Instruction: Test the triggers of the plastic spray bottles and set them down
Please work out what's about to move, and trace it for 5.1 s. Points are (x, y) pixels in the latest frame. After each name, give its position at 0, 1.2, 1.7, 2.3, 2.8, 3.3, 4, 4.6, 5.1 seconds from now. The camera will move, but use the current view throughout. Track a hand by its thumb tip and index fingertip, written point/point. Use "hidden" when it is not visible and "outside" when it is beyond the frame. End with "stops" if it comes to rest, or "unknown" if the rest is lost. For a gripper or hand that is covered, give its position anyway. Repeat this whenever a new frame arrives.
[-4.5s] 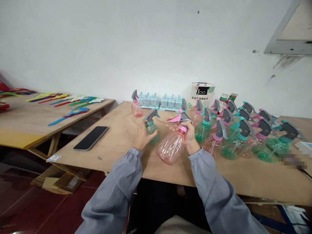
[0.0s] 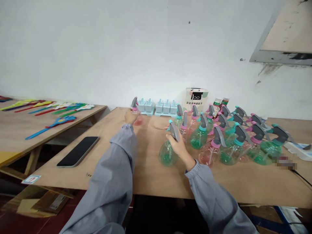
green spray bottle: (169, 148) (170, 155) (172, 156) (177, 152) (187, 150) stops
pink spray bottle: (136, 114) (142, 143) (143, 144) (142, 144) (144, 144) (150, 143) (163, 154) (164, 150) (163, 150)
left hand: (139, 114)/(134, 112) (146, 141)/(142, 134) (146, 141)/(142, 135) (146, 141)/(142, 136) (146, 142)/(142, 134) (155, 129)/(156, 126) (160, 129)/(161, 130) (156, 132)/(159, 128) (154, 132)/(156, 130)
right hand: (167, 135)/(166, 129) (177, 136)/(176, 132) (181, 137)/(179, 134) (183, 134)/(182, 133) (184, 136)/(185, 134) (183, 140)/(185, 135) (182, 140)/(187, 137) stops

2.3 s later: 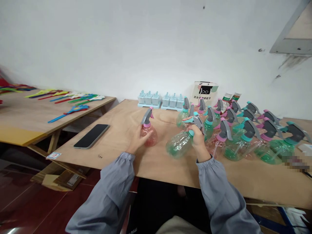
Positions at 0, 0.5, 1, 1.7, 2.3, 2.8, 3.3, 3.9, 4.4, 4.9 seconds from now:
green spray bottle: (181, 142) (192, 142) (191, 142) (191, 143) (190, 143) (191, 143) (190, 143) (190, 143) (185, 142) (180, 140)
pink spray bottle: (149, 132) (151, 132) (159, 131) (171, 141) (172, 137) (171, 137) (155, 128) (142, 122) (140, 114) (137, 104)
left hand: (152, 130)/(149, 125) (152, 131)/(149, 124) (162, 119)/(163, 117) (166, 119)/(167, 121) (162, 122)/(165, 119) (161, 121)/(163, 120) (156, 119)/(156, 114) (145, 126)/(136, 120) unknown
right hand: (189, 125)/(187, 124) (189, 128)/(191, 126) (188, 132)/(191, 127) (188, 132)/(192, 130) (188, 132)/(192, 129) (188, 131)/(192, 129) (188, 131)/(192, 129) (188, 132)/(192, 134) (186, 135)/(187, 134) (180, 137)/(184, 130)

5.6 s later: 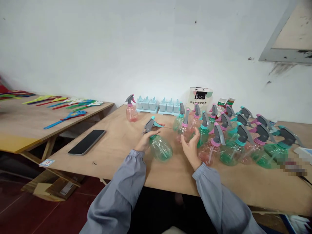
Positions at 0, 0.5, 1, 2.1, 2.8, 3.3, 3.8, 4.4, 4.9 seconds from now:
pink spray bottle: (185, 131) (183, 130) (183, 131) (181, 132) (181, 132) (180, 132) (180, 133) (164, 141) (160, 142)
green spray bottle: (159, 144) (162, 152) (164, 153) (139, 131) (117, 128) (121, 120) (123, 117) stops
left hand: (160, 131)/(161, 125) (160, 134)/(160, 132) (158, 136)/(161, 132) (134, 118)/(135, 116) (123, 117)/(118, 115) (125, 122)/(115, 117) (129, 117)/(117, 112) (171, 130)/(170, 117) (157, 129)/(163, 123)
right hand: (182, 135)/(193, 127) (178, 137)/(189, 128) (177, 138)/(189, 128) (176, 139)/(186, 128) (176, 139)/(186, 128) (175, 140)/(185, 128) (174, 141)/(185, 129) (170, 142)/(174, 132) (174, 122)/(186, 118)

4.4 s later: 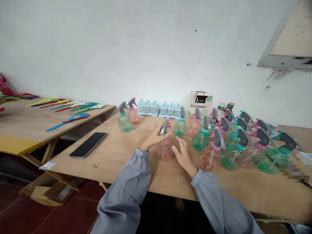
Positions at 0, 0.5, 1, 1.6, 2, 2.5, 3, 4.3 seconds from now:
pink spray bottle: (165, 144) (160, 145) (159, 149) (160, 150) (161, 151) (141, 144) hidden (115, 129)
green spray bottle: (180, 125) (180, 124) (182, 137) (180, 138) stops
left hand: (172, 133)/(171, 121) (158, 132)/(164, 127) (159, 135)/(164, 130) (157, 133)/(160, 129) (156, 134)/(161, 129) (146, 128)/(145, 124) unknown
right hand: (171, 146)/(175, 136) (175, 126)/(187, 122) (177, 142)/(188, 133) (175, 143)/(185, 133) (174, 143)/(185, 133) (174, 143)/(185, 133) (174, 143)/(184, 133) (173, 145)/(184, 134)

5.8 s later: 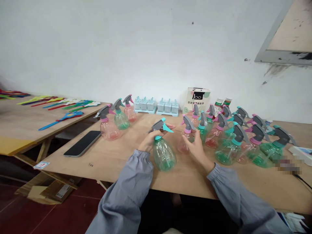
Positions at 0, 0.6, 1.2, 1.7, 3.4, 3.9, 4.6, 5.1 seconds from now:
green spray bottle: (163, 151) (160, 153) (160, 149) (160, 150) (91, 138) stops
pink spray bottle: (186, 138) (185, 135) (185, 136) (185, 135) (183, 137) (176, 141) (167, 146) (165, 148)
green spray bottle: (201, 131) (201, 131) (201, 131) (201, 131) (201, 131) (201, 131) (195, 133) (188, 136)
left hand: (162, 135)/(166, 128) (159, 133)/(163, 130) (157, 130)/(160, 127) (158, 130)/(161, 128) (66, 145)/(22, 129) (185, 136)/(175, 122) (160, 127)/(163, 123) (157, 129)/(159, 125)
right hand: (183, 135)/(189, 128) (181, 133)/(187, 127) (181, 134)/(187, 128) (181, 134)/(187, 127) (180, 136)/(186, 129) (186, 138)/(185, 128) (189, 134)/(200, 127) (182, 137)/(192, 128)

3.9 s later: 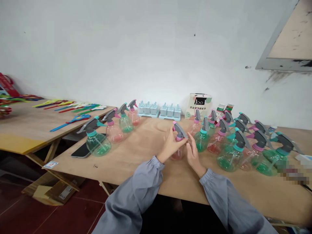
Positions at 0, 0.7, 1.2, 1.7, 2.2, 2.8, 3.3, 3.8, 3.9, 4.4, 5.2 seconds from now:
pink spray bottle: (177, 146) (169, 150) (167, 151) (166, 151) (165, 150) (152, 135) (141, 132) (144, 130) (145, 127) (146, 118) (147, 115)
green spray bottle: (202, 138) (196, 138) (190, 140) (188, 140) (188, 141) (188, 141) (188, 141) (187, 141) (187, 140) (186, 141) (184, 142)
left hand: (187, 140)/(177, 127) (163, 131)/(165, 127) (160, 133)/(162, 129) unknown
right hand: (188, 143)/(187, 133) (191, 138)/(201, 132) (184, 142)/(194, 133) (184, 142)/(193, 133) (184, 142)/(192, 133) (184, 142)/(192, 133) (184, 142)/(192, 133) (184, 142)/(191, 134) (184, 142)/(190, 134) (182, 143)/(189, 134) (180, 144)/(186, 133)

